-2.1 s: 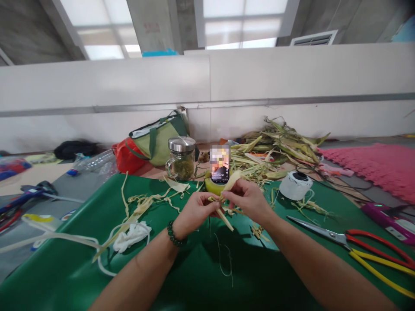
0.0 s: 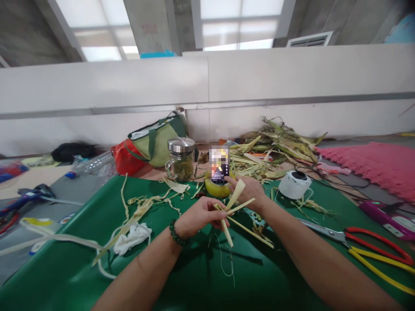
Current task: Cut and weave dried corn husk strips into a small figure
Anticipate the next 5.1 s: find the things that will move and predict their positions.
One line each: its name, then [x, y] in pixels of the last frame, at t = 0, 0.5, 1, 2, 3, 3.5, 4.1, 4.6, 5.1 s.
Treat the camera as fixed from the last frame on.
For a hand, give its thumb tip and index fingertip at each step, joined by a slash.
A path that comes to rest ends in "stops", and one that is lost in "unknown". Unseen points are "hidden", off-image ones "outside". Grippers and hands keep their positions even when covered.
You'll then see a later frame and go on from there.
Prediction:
woven corn husk strips: [224, 213] [224, 217] [223, 215] [220, 200] [220, 203] [219, 201] stops
left hand: [234, 215]/[229, 216] [234, 217]/[228, 217] [234, 217]/[228, 218] [228, 203]/[225, 205] [231, 206]/[226, 208] [228, 201]/[224, 203] stops
right hand: [232, 186]/[226, 180] [226, 181]/[227, 167] unknown

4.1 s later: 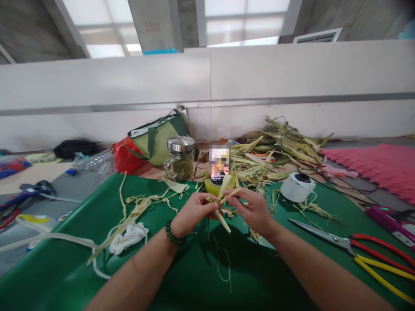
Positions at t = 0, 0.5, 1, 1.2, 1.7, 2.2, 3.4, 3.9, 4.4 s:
right hand: [226, 197]/[223, 200] [223, 197]/[226, 199] [228, 198]/[223, 201] [228, 194]/[226, 201] [229, 215]/[223, 212] [221, 219]/[217, 222] [221, 207]/[224, 209] [222, 207]/[221, 202] [230, 201]/[230, 206]

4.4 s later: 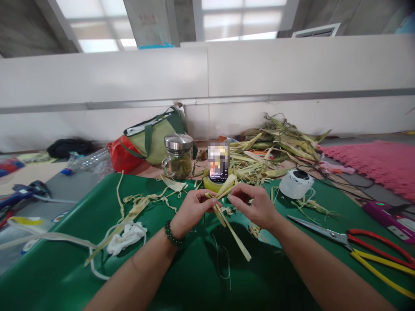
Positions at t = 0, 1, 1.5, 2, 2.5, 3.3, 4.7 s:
woven corn husk strips: [217, 200] [216, 200] [223, 213] [223, 212] [221, 208] [218, 200] [217, 199]
left hand: [223, 200]/[221, 201] [224, 204]/[222, 204] [234, 217]/[230, 217] [234, 216]/[230, 216] [231, 210]/[226, 210] [227, 204]/[224, 206] [225, 203]/[223, 204]
right hand: [229, 199]/[229, 204] [224, 198]/[229, 203] [224, 176]/[225, 164] [217, 177]/[224, 164] [231, 172]/[232, 159] [218, 196]/[228, 202] [221, 190]/[225, 199]

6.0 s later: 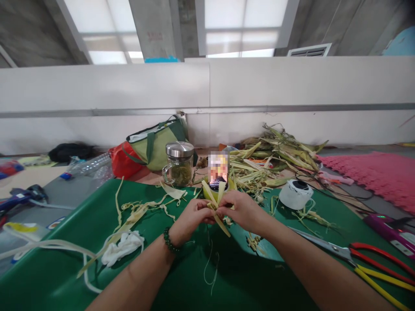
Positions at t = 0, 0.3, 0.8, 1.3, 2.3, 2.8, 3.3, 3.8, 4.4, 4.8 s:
left hand: [222, 211]/[223, 214] [224, 205]/[222, 215] [226, 210]/[221, 217] [223, 212]/[214, 207] [223, 211]/[214, 208] [224, 214]/[213, 209] [221, 215]/[216, 206] [222, 216]/[216, 203] [218, 216]/[215, 205] [219, 218]/[216, 209]
right hand: [217, 210]/[221, 215] [218, 208]/[224, 210] [215, 210]/[212, 213] [220, 214]/[223, 213] [214, 208]/[211, 207] [218, 209]/[214, 209] [223, 212]/[219, 216] [221, 211]/[219, 214] [219, 207]/[213, 199] [222, 213]/[222, 210]

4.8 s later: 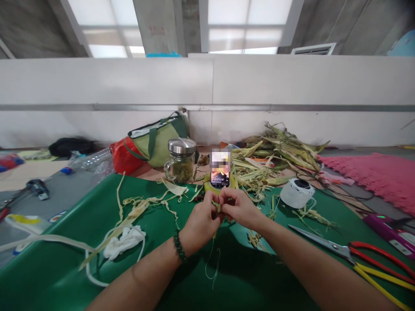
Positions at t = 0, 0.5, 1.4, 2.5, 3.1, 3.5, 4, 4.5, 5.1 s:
woven corn husk strips: [217, 206] [216, 205] [221, 217] [213, 210] [218, 203] [215, 201] [215, 195] stops
left hand: [221, 214]/[218, 205] [221, 212]/[219, 197] [229, 220]/[225, 223] [229, 221]/[222, 228] [230, 204]/[225, 217] [218, 191]/[225, 198] [218, 190]/[223, 194] [216, 187]/[219, 192] [210, 187]/[213, 190]
right hand: [224, 209]/[224, 207] [221, 207]/[218, 199] [228, 198]/[219, 200] [216, 209]/[217, 216] [221, 195]/[224, 201] [229, 184]/[232, 189] [215, 190]/[217, 197] [222, 184]/[221, 194] [227, 184]/[225, 189]

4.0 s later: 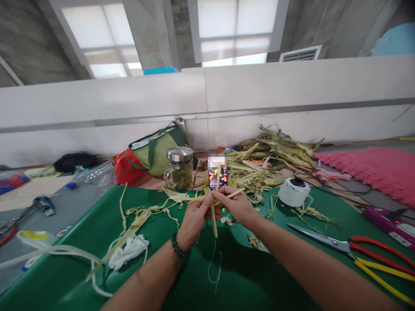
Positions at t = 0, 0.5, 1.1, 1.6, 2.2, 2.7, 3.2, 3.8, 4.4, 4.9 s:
woven corn husk strips: [213, 199] [213, 197] [213, 199] [218, 191] [213, 204] [203, 197] [200, 197] [213, 204] [214, 206] [214, 191]
left hand: [215, 194]/[221, 197] [213, 191]/[217, 196] [207, 191]/[211, 194] [193, 184]/[188, 184] [222, 208]/[223, 209] [209, 193]/[204, 192] [206, 192]/[203, 192] [220, 204]/[219, 204] [222, 204]/[220, 211] [194, 187]/[192, 187]
right hand: [213, 194]/[215, 201] [218, 188]/[219, 197] [223, 187]/[223, 193] [227, 182]/[229, 189] [216, 198]/[221, 198] [211, 208]/[217, 215] [218, 207]/[229, 216] [215, 199]/[216, 204] [216, 198]/[218, 203] [227, 181]/[227, 184]

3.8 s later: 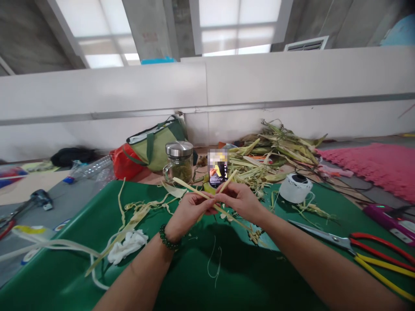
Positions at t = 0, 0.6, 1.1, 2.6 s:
woven corn husk strips: [213, 200] [214, 202] [214, 187] [217, 195]
left hand: [221, 200]/[219, 200] [222, 200]/[220, 207] [193, 182]/[191, 182] [219, 194]/[221, 197]
right hand: [215, 195]/[216, 199] [216, 193]/[218, 198] [227, 176]/[227, 180] [218, 191]/[222, 196]

